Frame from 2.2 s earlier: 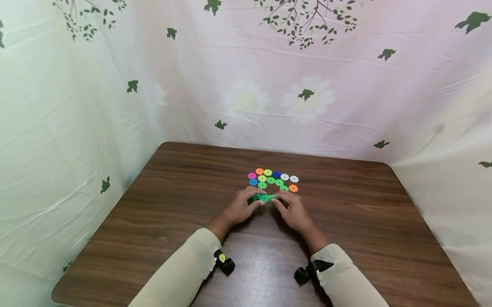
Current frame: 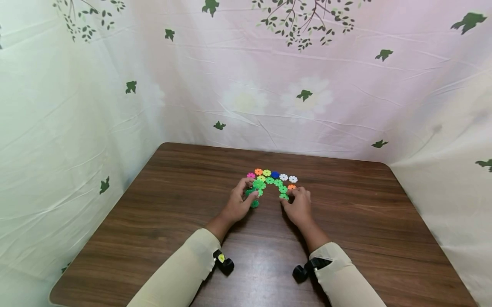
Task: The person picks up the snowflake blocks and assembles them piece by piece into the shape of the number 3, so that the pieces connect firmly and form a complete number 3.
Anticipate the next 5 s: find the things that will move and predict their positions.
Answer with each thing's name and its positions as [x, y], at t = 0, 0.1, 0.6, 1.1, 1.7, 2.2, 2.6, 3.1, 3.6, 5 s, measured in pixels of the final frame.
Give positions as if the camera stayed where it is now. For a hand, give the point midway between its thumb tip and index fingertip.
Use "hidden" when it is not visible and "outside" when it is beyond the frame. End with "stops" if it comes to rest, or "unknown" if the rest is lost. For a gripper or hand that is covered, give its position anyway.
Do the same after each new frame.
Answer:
light green snowflake block: [284, 195] [284, 195] [284, 196] [279, 194] [275, 192] [276, 190] [274, 190] [273, 190] [273, 190] [260, 181]
right hand: [287, 199] [287, 199] [287, 199] [281, 194] [277, 194] [277, 190] [276, 190] [276, 189] [276, 191] [280, 189]

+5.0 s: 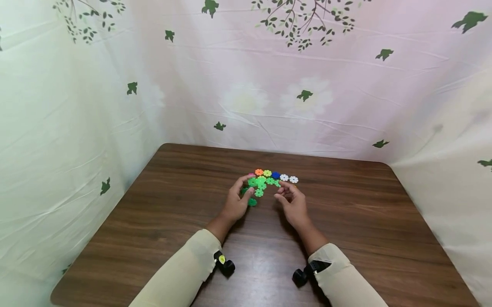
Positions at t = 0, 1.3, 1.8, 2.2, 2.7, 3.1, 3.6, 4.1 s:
light green snowflake block: hidden [283, 189] [283, 189] [282, 190] [276, 184] [274, 184] stops

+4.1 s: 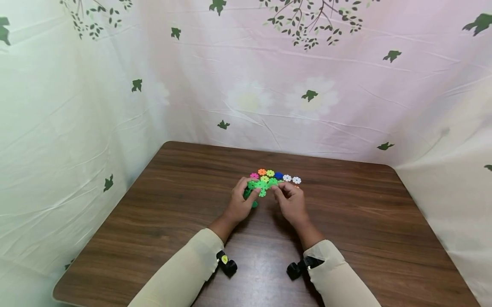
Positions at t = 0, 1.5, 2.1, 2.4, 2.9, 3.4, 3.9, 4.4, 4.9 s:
light green snowflake block: [274, 182] [272, 182] [271, 182] [265, 178] [261, 177] [260, 177] [258, 176] [256, 176] [252, 175]
left hand: [263, 186] [267, 186] [266, 186] [261, 182] [259, 180] [258, 180] [257, 180] [257, 179] [254, 177]
right hand: [277, 190] [275, 188] [274, 188] [275, 186] [272, 191] [270, 193] stops

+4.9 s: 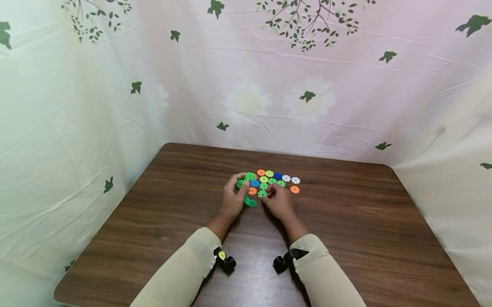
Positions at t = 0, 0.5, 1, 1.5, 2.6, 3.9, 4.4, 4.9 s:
light green snowflake block: [263, 194] [266, 190] [268, 189] [269, 183] [268, 182] [263, 178] [259, 175] [257, 175]
right hand: [267, 197] [268, 190] [270, 190] [271, 184] [270, 182] [271, 181] [273, 183] [271, 187]

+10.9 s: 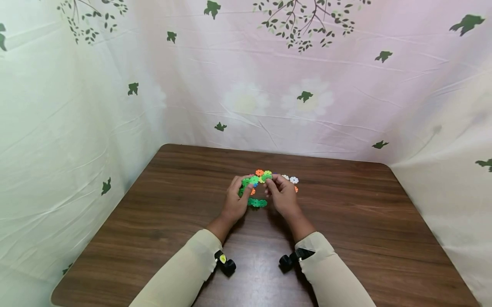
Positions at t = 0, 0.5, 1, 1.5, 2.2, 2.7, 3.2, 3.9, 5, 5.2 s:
light green snowflake block: [266, 177] [264, 178] [264, 179] [262, 179] [254, 177] stops
right hand: [269, 181] [266, 183] [266, 185] [265, 186] [274, 179] [282, 179] [283, 182] stops

